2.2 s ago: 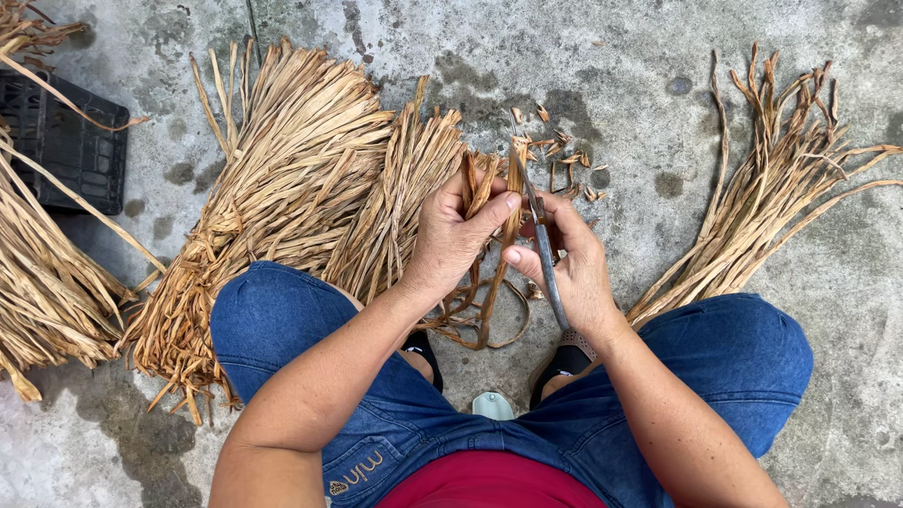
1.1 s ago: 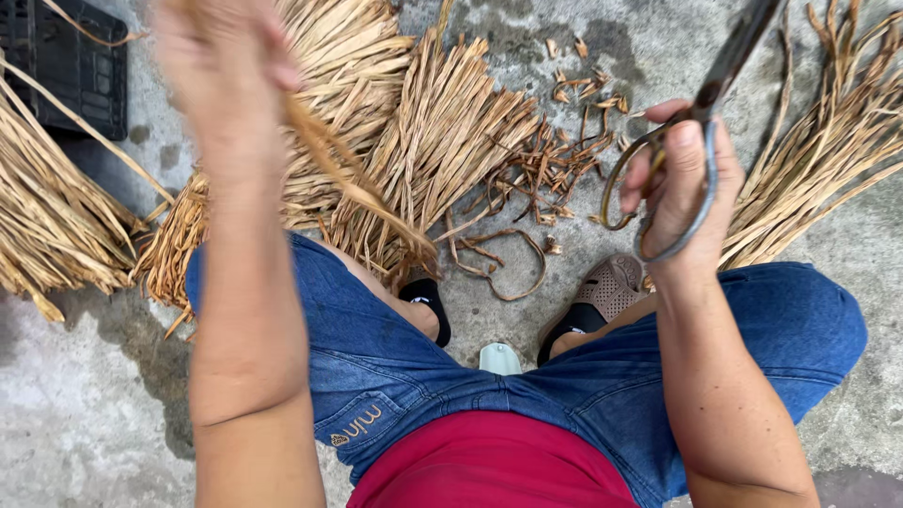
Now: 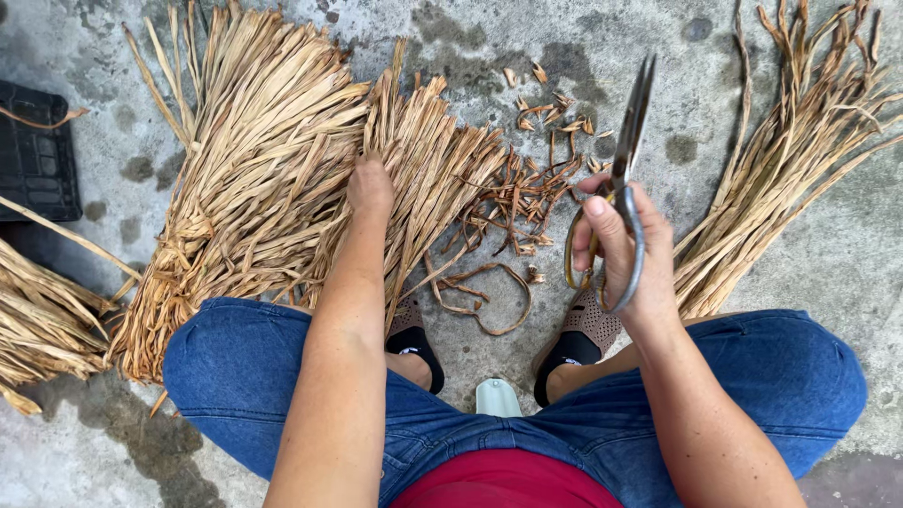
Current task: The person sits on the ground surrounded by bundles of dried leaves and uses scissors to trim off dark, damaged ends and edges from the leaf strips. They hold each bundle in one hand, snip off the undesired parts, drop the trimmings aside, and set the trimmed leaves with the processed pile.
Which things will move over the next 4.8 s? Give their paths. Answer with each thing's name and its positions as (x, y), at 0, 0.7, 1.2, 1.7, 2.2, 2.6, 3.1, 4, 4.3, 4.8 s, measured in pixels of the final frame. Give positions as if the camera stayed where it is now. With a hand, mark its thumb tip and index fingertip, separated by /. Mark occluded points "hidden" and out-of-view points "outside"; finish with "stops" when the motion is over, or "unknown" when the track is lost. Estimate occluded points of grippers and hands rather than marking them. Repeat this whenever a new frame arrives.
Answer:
metal scissors: (617, 186) (565, 197) (555, 220) (505, 259) (526, 241) (522, 252) (519, 254) (582, 224) (573, 222) (565, 215)
handful of dried leaf strips: (375, 164) (421, 194) (408, 218) (399, 217) (466, 235) (454, 242) (455, 244) (323, 159) (350, 156) (378, 177)
left hand: (379, 162)/(372, 151) (457, 181)/(460, 180) (439, 196)/(451, 175) (430, 183)/(437, 169) (495, 227)/(481, 215) (486, 218)/(488, 211) (491, 223)/(485, 218) (325, 108)/(326, 97) (366, 154)/(357, 151) (394, 187)/(384, 175)
right hand: (590, 199)/(582, 191) (531, 207)/(538, 196) (509, 267)/(519, 233) (486, 294)/(490, 256) (496, 277)/(524, 218) (489, 291)/(520, 224) (485, 296)/(516, 230) (552, 244)/(544, 229) (544, 238)/(540, 229) (536, 232)/(536, 220)

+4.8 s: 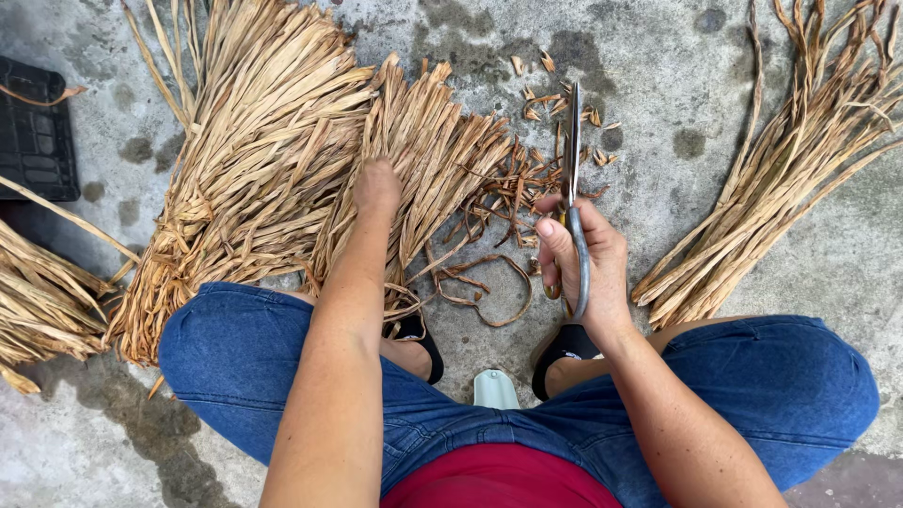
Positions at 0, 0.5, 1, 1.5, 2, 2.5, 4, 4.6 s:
metal scissors: (570, 206) (565, 201) (541, 229) (563, 209) (556, 207) (609, 174) (647, 206) (538, 242)
handful of dried leaf strips: (381, 164) (438, 142) (426, 181) (343, 144) (363, 172) (473, 175) (475, 225) (472, 235)
left hand: (397, 175)/(387, 162) (474, 136)/(473, 130) (462, 187)/(459, 186) (367, 99)/(361, 107) (377, 167)/(348, 155) (511, 179)/(509, 163) (515, 221)/(516, 204) (501, 216)/(505, 205)
right hand: (541, 222)/(540, 211) (531, 219)/(541, 195) (510, 253)/(524, 217) (530, 233)/(539, 212) (529, 232)/(537, 212) (572, 186)/(583, 164) (581, 238)/(606, 187) (497, 279)/(538, 207)

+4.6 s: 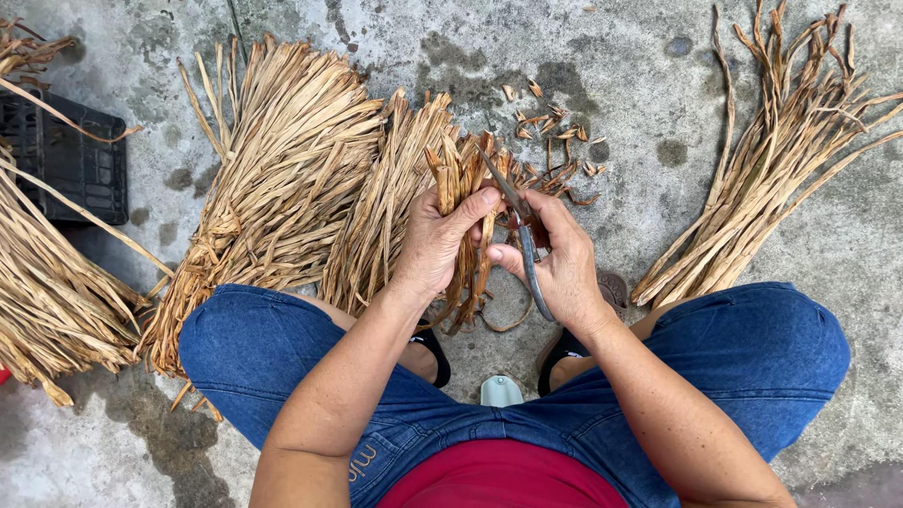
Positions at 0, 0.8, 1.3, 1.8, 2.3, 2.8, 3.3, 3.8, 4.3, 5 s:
metal scissors: (522, 223) (589, 188) (568, 194) (576, 187) (665, 153) (594, 183) (615, 180) (542, 240) (516, 234) (564, 203)
handful of dried leaf strips: (463, 219) (325, 154) (377, 179) (392, 168) (473, 249) (504, 216) (499, 222) (466, 220) (461, 219) (380, 178)
left hand: (488, 199)/(492, 192) (340, 102)/(335, 109) (389, 177)/(380, 177) (409, 171)/(403, 171) (493, 259)/(496, 251) (528, 220)/(509, 202) (525, 227)/(524, 208) (488, 194)/(488, 184) (485, 195)/(485, 187) (374, 128)/(381, 130)
right hand: (486, 256)/(522, 193) (565, 205)/(559, 188) (546, 204)/(542, 194) (548, 198)/(551, 184) (593, 179)/(634, 141) (536, 214)/(563, 171) (535, 212)/(578, 163) (498, 245)/(526, 197) (481, 261)/(512, 204) (538, 214)/(535, 207)

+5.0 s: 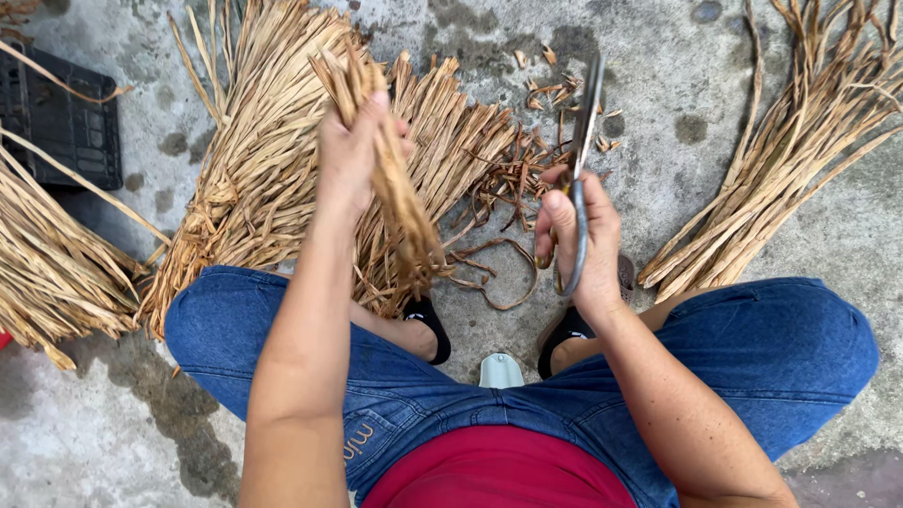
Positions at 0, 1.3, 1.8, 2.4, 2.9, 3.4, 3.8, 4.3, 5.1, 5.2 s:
metal scissors: (576, 181) (638, 133) (553, 172) (518, 211) (525, 200) (560, 186) (554, 185) (551, 180) (620, 147) (618, 151)
handful of dried leaf strips: (381, 148) (464, 206) (465, 211) (452, 197) (466, 201) (310, 123) (391, 160) (396, 175) (484, 247) (485, 239)
left hand: (376, 94)/(383, 96) (488, 214)/(479, 210) (494, 190)/(505, 177) (478, 169)/(477, 160) (496, 180)/(494, 170) (338, 85)/(320, 80) (405, 147)/(396, 153) (408, 165)/(393, 163) (505, 258)/(503, 243) (502, 252)/(501, 235)
right hand: (547, 192)/(544, 184) (576, 144)/(607, 125) (507, 225)/(511, 175) (489, 244)/(509, 189) (499, 225)/(507, 209) (535, 197)/(531, 193) (530, 196)/(527, 193) (528, 191)/(526, 188) (574, 162)/(593, 140) (581, 163)/(588, 143)

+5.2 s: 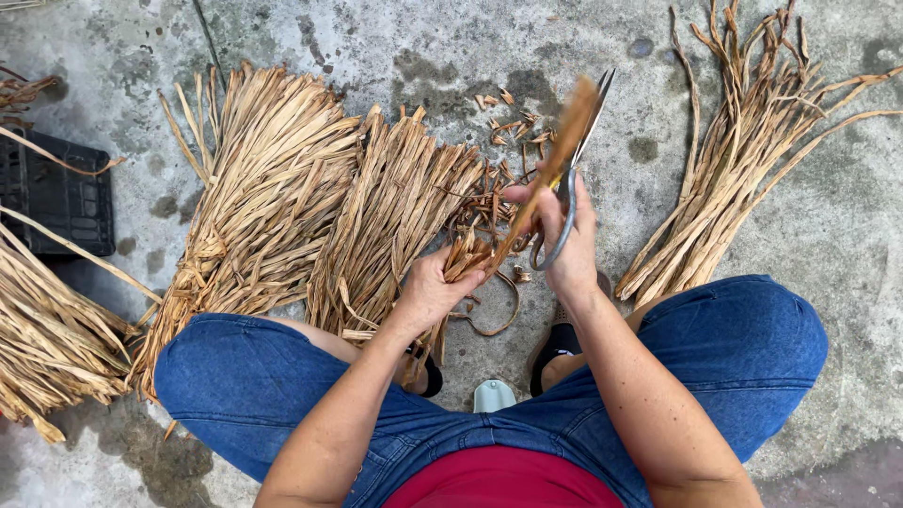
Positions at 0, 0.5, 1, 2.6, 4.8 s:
metal scissors: (569, 172) (571, 171) (518, 204) (501, 215) hidden
handful of dried leaf strips: (463, 265) (457, 261) (453, 225) (438, 232) hidden
left hand: (479, 276)/(478, 261) (477, 272)/(477, 268) (481, 221)/(461, 208) (453, 212)/(454, 202) (300, 243)/(279, 205)
right hand: (537, 186)/(542, 168) (524, 205)/(542, 167) (478, 237)/(505, 203) (471, 248)/(485, 221) unknown

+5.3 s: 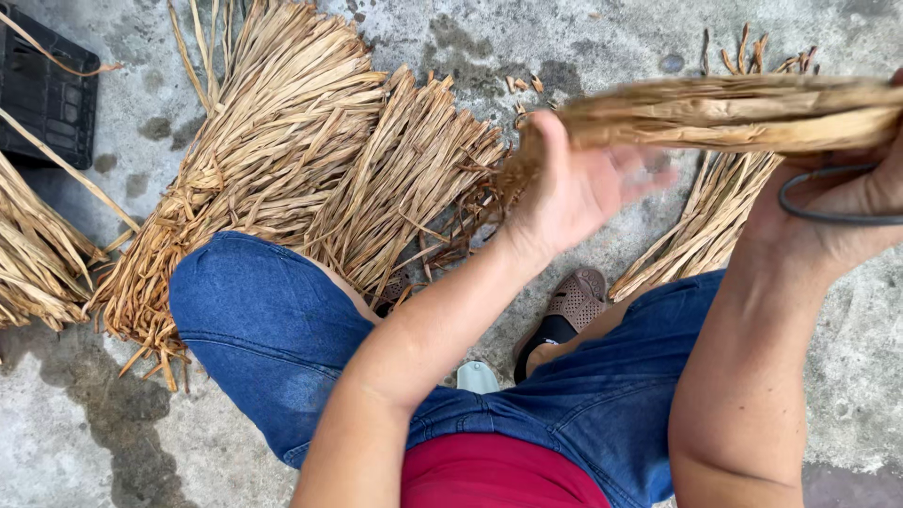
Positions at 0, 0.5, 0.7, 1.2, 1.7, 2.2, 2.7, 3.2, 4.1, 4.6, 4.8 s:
metal scissors: (854, 190) (633, 208) (601, 207) (594, 193) (549, 173) (616, 160) (529, 189) (542, 197) (530, 196) (519, 204) (522, 201)
handful of dried leaf strips: (720, 116) (507, 57) (458, 96) (405, 37) (472, 103) (407, 53) (343, 32) (353, 52) (395, 81) (397, 83) (410, 89)
right hand: (861, 121)/(835, 125) (640, 155)/(626, 155) (578, 183)/(576, 179) (572, 178)/(587, 149) (514, 206)/(555, 152) (609, 167)/(584, 154) (532, 201)/(500, 195) (553, 226)/(509, 209) (531, 221)/(499, 210) (500, 231)/(494, 205) (503, 227)/(496, 202)

